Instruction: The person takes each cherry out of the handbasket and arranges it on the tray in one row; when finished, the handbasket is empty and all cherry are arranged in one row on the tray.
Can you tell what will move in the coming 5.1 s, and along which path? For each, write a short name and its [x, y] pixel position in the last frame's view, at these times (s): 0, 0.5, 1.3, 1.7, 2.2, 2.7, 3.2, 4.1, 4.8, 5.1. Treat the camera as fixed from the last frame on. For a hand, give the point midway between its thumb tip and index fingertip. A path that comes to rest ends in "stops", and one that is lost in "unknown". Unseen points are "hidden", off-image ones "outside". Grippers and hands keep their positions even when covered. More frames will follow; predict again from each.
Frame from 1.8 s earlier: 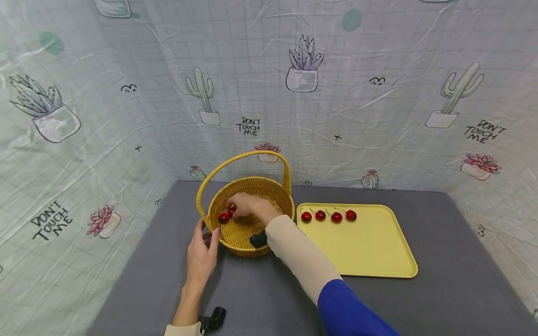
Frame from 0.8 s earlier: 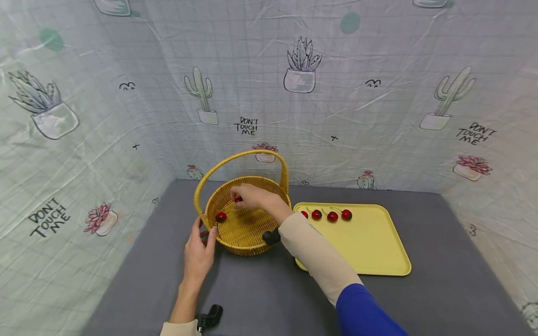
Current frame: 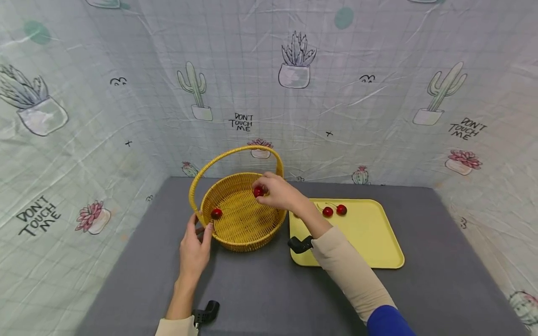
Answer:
red cherry: [259, 191] [288, 190] [344, 194] [355, 202] [357, 210] stops
right hand: [253, 195] [283, 192] [340, 195] [351, 204] [353, 210] [353, 208] [344, 194] [281, 178] [245, 182] [235, 186]

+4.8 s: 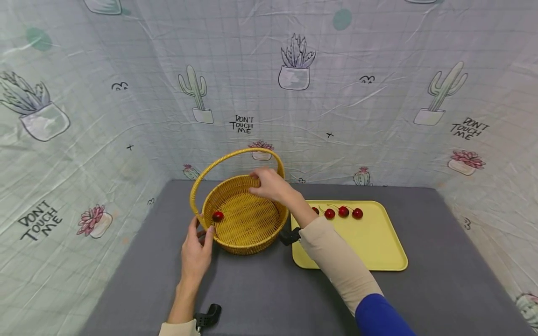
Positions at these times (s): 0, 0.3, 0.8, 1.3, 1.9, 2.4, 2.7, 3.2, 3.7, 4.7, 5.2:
red cherry: [218, 217] [218, 217] [218, 217] [218, 217] [217, 216] [216, 214] [217, 217] [220, 212] [229, 201] [295, 198] [343, 199]
right hand: [246, 184] [236, 188] [222, 198] [212, 210] [215, 219] [215, 219] [217, 223] [218, 217] [225, 209] [291, 200] [339, 202]

